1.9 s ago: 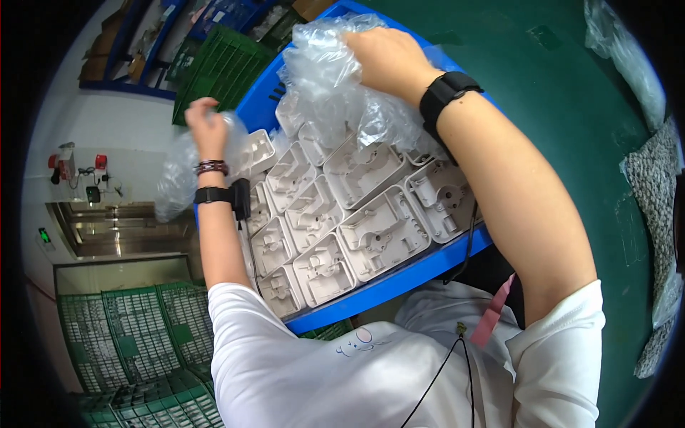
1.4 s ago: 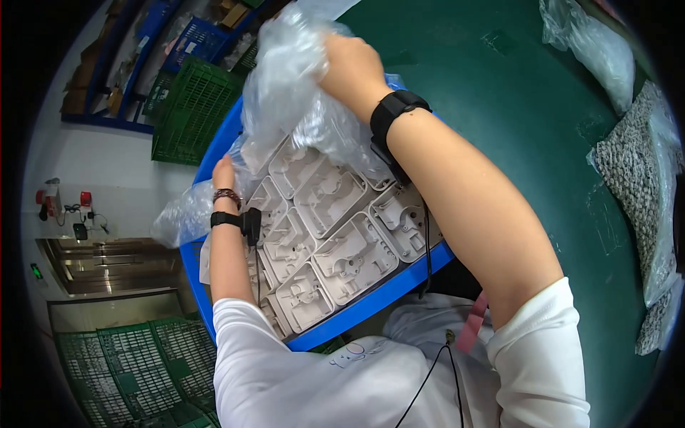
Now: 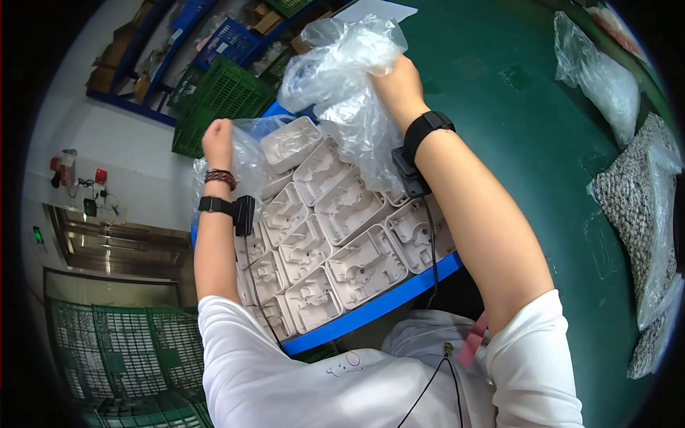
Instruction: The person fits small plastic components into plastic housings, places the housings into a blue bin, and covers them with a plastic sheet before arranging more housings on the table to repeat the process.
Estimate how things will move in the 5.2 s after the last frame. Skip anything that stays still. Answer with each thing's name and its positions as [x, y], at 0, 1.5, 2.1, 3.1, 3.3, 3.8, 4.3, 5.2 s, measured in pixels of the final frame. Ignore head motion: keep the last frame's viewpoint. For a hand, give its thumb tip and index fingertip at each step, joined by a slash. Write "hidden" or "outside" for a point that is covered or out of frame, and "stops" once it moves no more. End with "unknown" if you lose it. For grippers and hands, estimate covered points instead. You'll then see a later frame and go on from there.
crumpled clear plastic wrap bundle: [348, 91] [606, 414] [660, 269] [602, 161] [607, 175] [659, 224] hidden [617, 170]
right hand: [366, 60]/[375, 57] [594, 386]/[627, 356] [643, 281]/[672, 251] unknown

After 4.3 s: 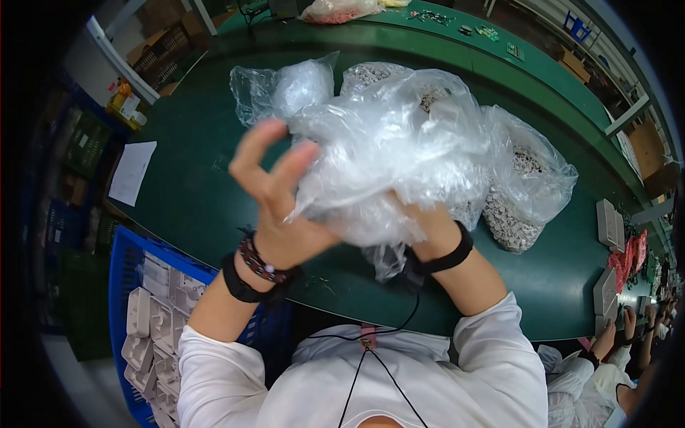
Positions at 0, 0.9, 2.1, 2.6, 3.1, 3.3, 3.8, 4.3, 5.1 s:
crumpled clear plastic wrap bundle: [380, 160] [288, 184] [439, 160] [478, 165] [301, 345] [310, 341] [333, 345] [301, 290] [301, 185]
small clear bag stuffed with plastic: [287, 88] [287, 88] [287, 88] [293, 93] [288, 182] [293, 217] [285, 249] [286, 227] [292, 185]
left hand: [352, 198]/[320, 141] [298, 180]/[286, 145] [238, 115]/[242, 79] [235, 88]/[244, 71] [269, 169]/[269, 171] [271, 201]/[271, 197] [272, 233]/[260, 220] [269, 256]/[285, 234] [311, 238]/[326, 224]
right hand: [369, 176]/[358, 137] [325, 199]/[310, 157] [395, 186]/[395, 136] [504, 163]/[453, 98] [325, 370]/[270, 303] [333, 359]/[278, 283] [341, 360]/[305, 306] [286, 258]/[260, 246] [285, 230]/[276, 205]

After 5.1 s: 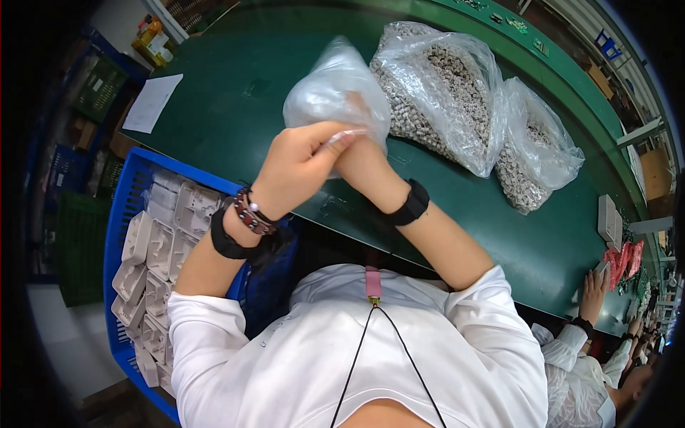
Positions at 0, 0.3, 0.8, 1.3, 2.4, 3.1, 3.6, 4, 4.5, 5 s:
small clear bag stuffed with plastic: [337, 94] [335, 113] [355, 127] [330, 136] [346, 135] [341, 165] [335, 12] [358, 21] [358, 21] [342, 18]
left hand: [350, 138]/[363, 131] [371, 152]/[381, 145] [327, 133]/[325, 79] [303, 125]/[309, 101] [303, 146]/[318, 131] [275, 110]/[276, 96] [227, 217]/[208, 187] [172, 268]/[160, 243] [217, 277]/[213, 236] [220, 274]/[213, 251]
right hand: [314, 145]/[309, 122] [316, 126]/[308, 115] [330, 110]/[324, 110] [349, 126]/[348, 112] [335, 207]/[326, 179] [347, 178]/[335, 120] [330, 27]/[331, 16] [292, 104]/[290, 85] [375, 140]/[361, 109] [324, 18]/[328, 8]

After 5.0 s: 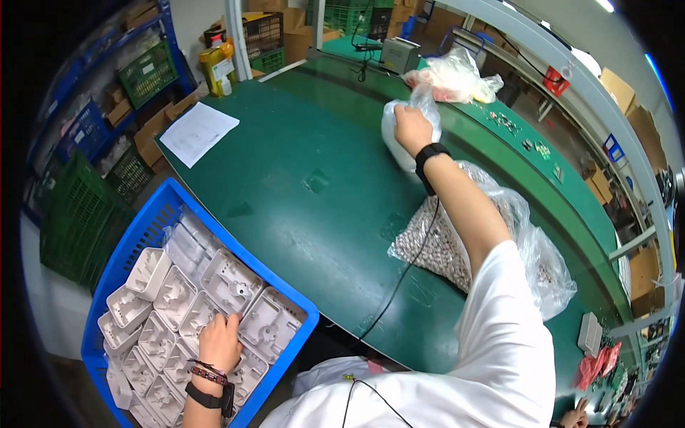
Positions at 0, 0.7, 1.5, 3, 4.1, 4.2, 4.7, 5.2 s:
small clear bag stuffed with plastic: [407, 128] [381, 160] stops
white plastic housing: [272, 324] [272, 324] [272, 320] [467, 219] [461, 393] [464, 381] [463, 373] [458, 375]
white plastic housing: [232, 282] [232, 282] [231, 278] [473, 234] [475, 337] [471, 329] [468, 319] [467, 319]
white plastic housing: [201, 318] [201, 318] [203, 319] hidden [434, 325] [429, 320] [425, 308] [423, 304]
white plastic housing: [246, 371] [246, 371] [241, 367] [450, 309] [420, 392] [421, 387] [416, 373] [418, 369]
left hand: [234, 342]/[235, 320] [231, 335]/[239, 308] [233, 333]/[245, 324] [408, 265]/[411, 261] [421, 369]/[430, 371] [419, 362]/[429, 364] [426, 351]/[442, 354] [425, 340]/[444, 340]
right hand: [394, 124]/[399, 115] [410, 179]/[411, 153] [486, 316]/[484, 303] [530, 338]/[554, 323] [522, 339]/[563, 290] [515, 354]/[548, 305] [454, 387]/[470, 357] [478, 364]/[487, 345]

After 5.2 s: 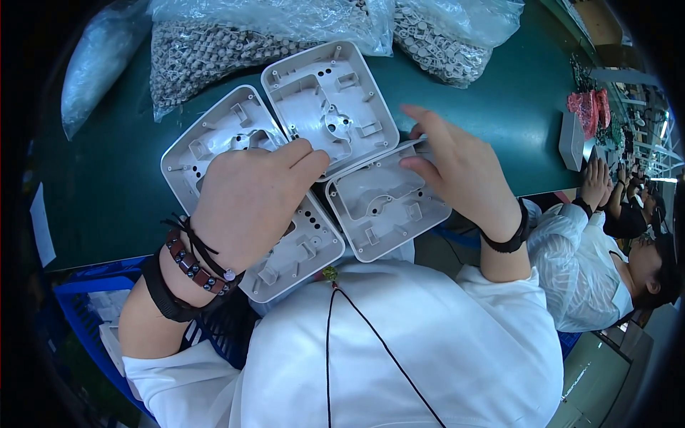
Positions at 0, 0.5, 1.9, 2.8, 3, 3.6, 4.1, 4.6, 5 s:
white plastic housing: [387, 203] [443, 158] [480, 139] stops
white plastic housing: [330, 107] [356, 140] [413, 135] stops
white plastic housing: [223, 148] [224, 149] [321, 132] stops
white plastic housing: [294, 251] [288, 258] [225, 162] [196, 189] [161, 197] [218, 148] [220, 153] stops
left hand: [285, 187]/[316, 165] [303, 201]/[313, 193] [252, 89]/[247, 73] [168, 128]/[188, 104] [120, 183]/[121, 164] [182, 162]/[172, 186] [182, 160]/[174, 188] [149, 148]/[144, 180] [111, 374]/[124, 374]
right hand: [418, 162]/[412, 125] [434, 114]/[419, 86] [456, 153]/[448, 130] [382, 205]/[383, 178] [376, 196]/[374, 174] [335, 209]/[343, 185] [323, 203]/[328, 185] [329, 233]/[327, 225] [313, 277]/[295, 289]

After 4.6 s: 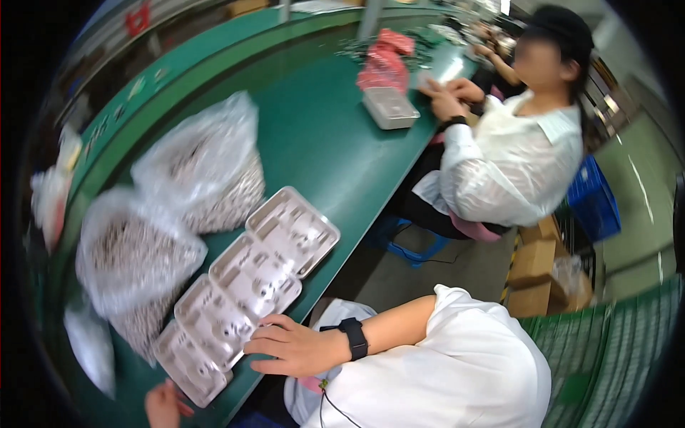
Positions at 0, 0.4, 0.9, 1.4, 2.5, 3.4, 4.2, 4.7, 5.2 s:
left hand: [166, 381]/[178, 400] outside outside [420, 393]/[415, 391] outside [181, 386]/[145, 359] unknown
right hand: [271, 366]/[262, 364] [294, 394]/[283, 407] [301, 398]/[300, 407] [312, 396]/[309, 405] [290, 392]/[282, 398] [266, 386]/[267, 378] [292, 371]/[281, 374] [274, 381]/[267, 389] [272, 378]/[264, 387]

